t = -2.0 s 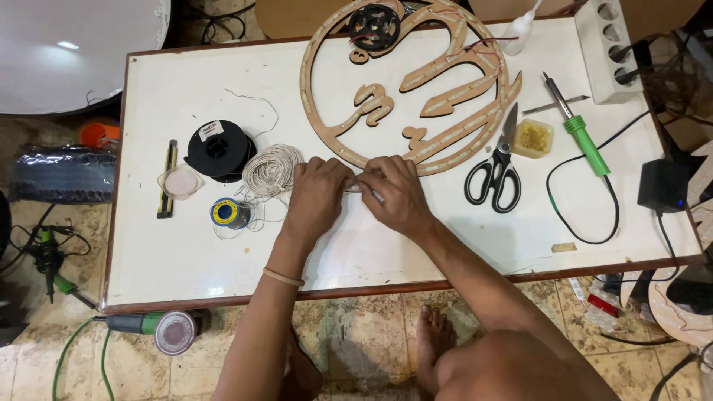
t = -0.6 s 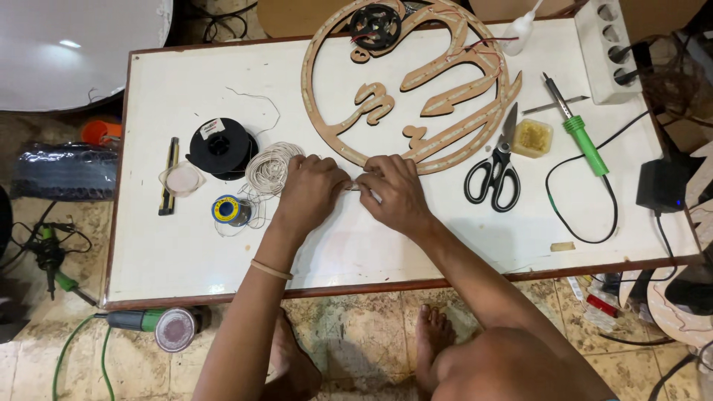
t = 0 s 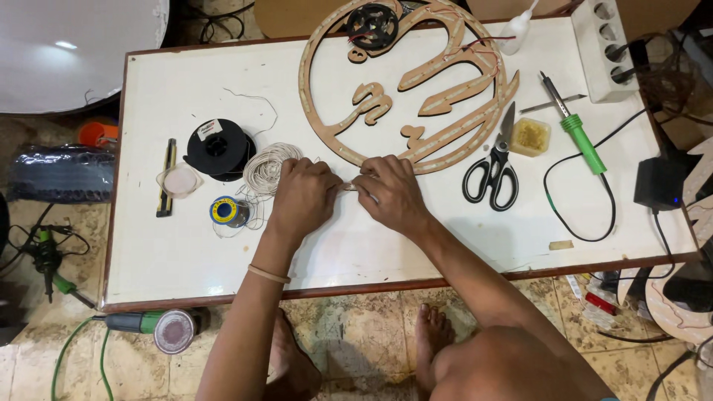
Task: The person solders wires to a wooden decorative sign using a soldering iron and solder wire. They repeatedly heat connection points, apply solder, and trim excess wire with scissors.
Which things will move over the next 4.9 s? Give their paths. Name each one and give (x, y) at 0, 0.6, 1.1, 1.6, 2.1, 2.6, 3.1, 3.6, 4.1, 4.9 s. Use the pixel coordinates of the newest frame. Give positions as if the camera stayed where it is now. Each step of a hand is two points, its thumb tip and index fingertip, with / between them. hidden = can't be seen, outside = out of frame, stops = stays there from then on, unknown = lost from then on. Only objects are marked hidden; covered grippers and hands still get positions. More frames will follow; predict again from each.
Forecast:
green-handled soldering iron: (573, 124) (573, 124) (573, 124) (573, 124) (573, 124) (573, 124) (577, 124) (595, 107) (550, 112) (531, 162)
left hand: (340, 187)/(338, 187) (341, 186)/(340, 184) (340, 191)/(343, 187) (358, 188)/(357, 186) (357, 186)/(356, 187) (362, 187)/(361, 186) (365, 183)/(366, 182) (363, 183)/(365, 184) (357, 183)/(357, 184) (358, 185)/(357, 185)
right hand: (359, 186)/(358, 184) (358, 186)/(356, 185) (357, 190)/(354, 181) (374, 185)/(374, 178) (372, 183)/(373, 179) (425, 168)/(424, 154) (592, 133)/(605, 135) (602, 128)/(611, 139) (573, 127)/(592, 104) (586, 136)/(571, 154)

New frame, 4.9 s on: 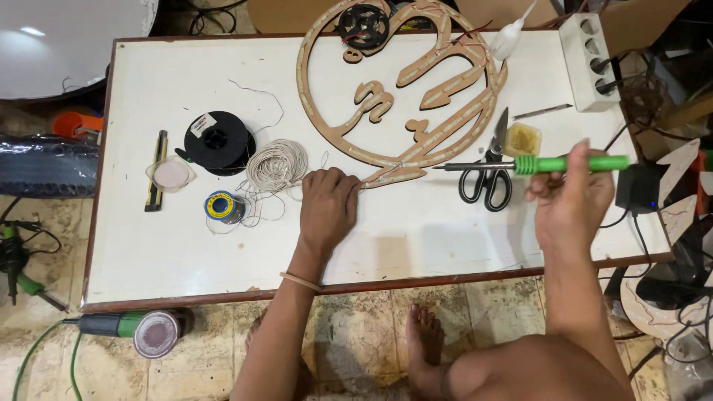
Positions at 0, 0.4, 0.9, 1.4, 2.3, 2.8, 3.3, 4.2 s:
green-handled soldering iron: (527, 165) (463, 191) (457, 195) (459, 196) (475, 190) (481, 183) (474, 173) (462, 180)
flat black spoked reel: (363, 26) (363, 26) (363, 26) (363, 26) (363, 26) (363, 26) (363, 26) (354, 37)
round wooden calligraphy sign: (398, 79) (398, 79) (398, 79) (398, 79) (398, 79) (408, 66) (392, 90) (394, 98)
left hand: (357, 184)/(356, 183) (361, 184)/(357, 185) (370, 176)/(367, 179) (371, 173)/(368, 175) (370, 169)/(369, 161) (384, 152)/(381, 137) (360, 177)/(360, 167) (349, 41)/(323, 36)
right hand: (581, 141)/(565, 158) (497, 199)/(483, 193) (478, 205)/(474, 197) (481, 204)/(477, 197) (497, 201)/(493, 194) (503, 193)/(498, 187) (496, 181)/(492, 176) (485, 191)/(479, 184)

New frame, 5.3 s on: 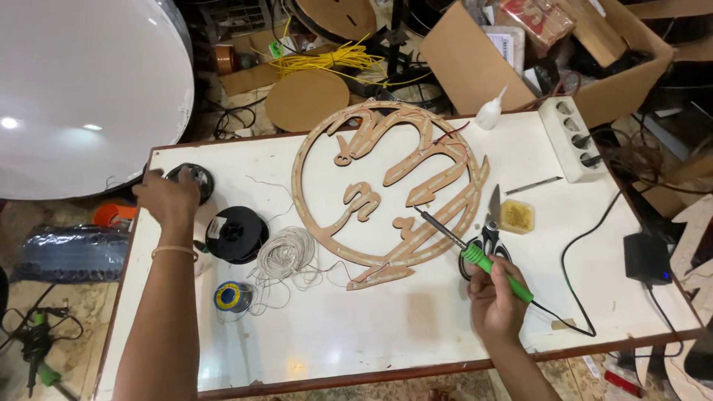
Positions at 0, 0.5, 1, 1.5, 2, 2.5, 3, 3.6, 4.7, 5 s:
green-handled soldering iron: (474, 254) (564, 265) (566, 267) (570, 266) (562, 256) (557, 257) (513, 266) (440, 301) (411, 326) (409, 327)
white glue bottle: (489, 114) (489, 114) (494, 109) (364, 119) (214, 154) (209, 153) (214, 177) stops
left hand: (182, 170)/(159, 175) (469, 116)/(457, 112) (505, 99)/(498, 96) (354, 95)/(354, 98) (202, 135)/(204, 137) (205, 143)/(199, 141) (349, 283)/(351, 266) (345, 290)/(344, 287) stops
right hand: (496, 266)/(489, 260) (583, 288)/(576, 278) (586, 292)/(577, 283) (591, 287)/(583, 280) (580, 276)/(578, 270) (576, 275)/(574, 268) (534, 278)/(530, 267) (459, 308)/(454, 300) (425, 337)/(425, 328) (424, 338)/(422, 329)

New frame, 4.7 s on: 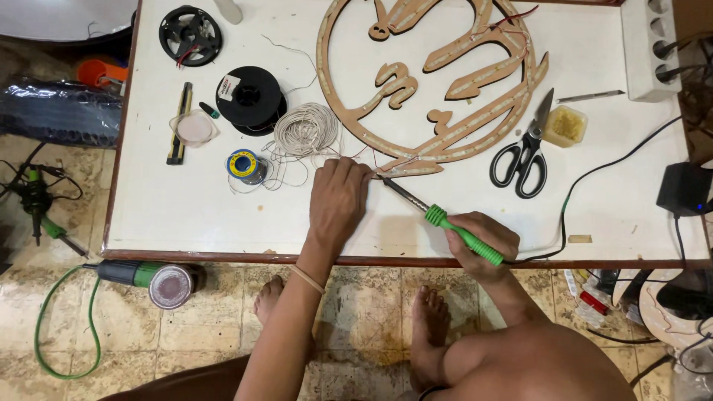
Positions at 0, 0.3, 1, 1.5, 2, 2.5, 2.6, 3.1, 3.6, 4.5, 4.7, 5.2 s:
right hand: (450, 227)/(451, 219) (448, 228)/(448, 220) (446, 228)/(446, 220) (445, 228)/(442, 221) (444, 229)/(444, 224) (442, 232)/(438, 225) (442, 232)/(438, 227) (445, 233)/(439, 227) (444, 232)/(437, 227) (446, 233)/(441, 229) stops

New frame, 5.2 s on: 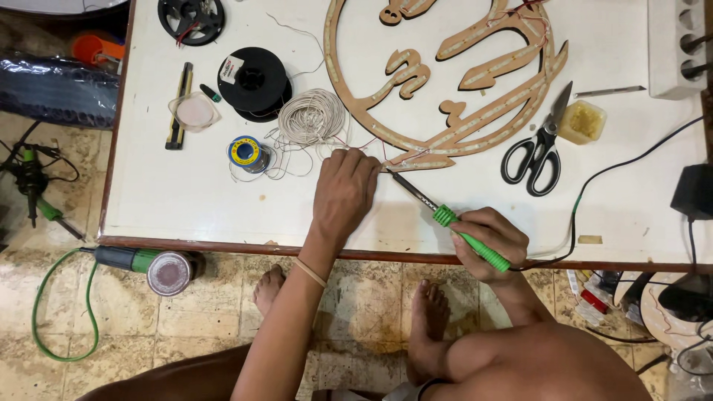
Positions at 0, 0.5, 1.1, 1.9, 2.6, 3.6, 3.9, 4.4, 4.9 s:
green-handled soldering iron: (444, 216) (443, 215) (443, 215) (450, 216) (471, 208) stops
left hand: (378, 164)/(374, 166) (378, 165)/(374, 166) (378, 166)/(374, 168) (378, 167)/(374, 168) (376, 169)/(376, 168) (377, 160)/(381, 142) (378, 161)/(382, 154) (378, 165)/(373, 164) (380, 170)/(378, 166)
right hand: (455, 231)/(451, 227) (453, 229)/(448, 225) (454, 231)/(449, 225) (461, 231)/(456, 225) (478, 225)/(477, 218) (480, 224)/(481, 218) (480, 221)/(479, 216) stops

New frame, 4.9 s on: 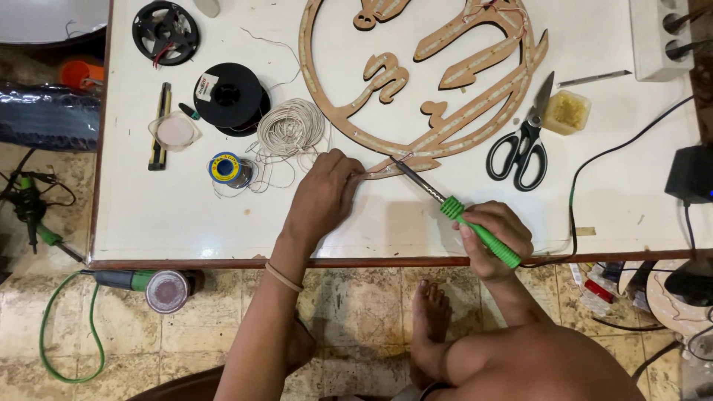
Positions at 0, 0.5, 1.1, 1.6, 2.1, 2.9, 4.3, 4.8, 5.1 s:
green-handled soldering iron: (452, 208) (448, 211) (442, 212) (441, 214) (430, 219) stops
right hand: (462, 225)/(460, 220) (458, 227)/(459, 222) (453, 227)/(452, 221) (453, 227)/(450, 221) (440, 234)/(436, 229) stops

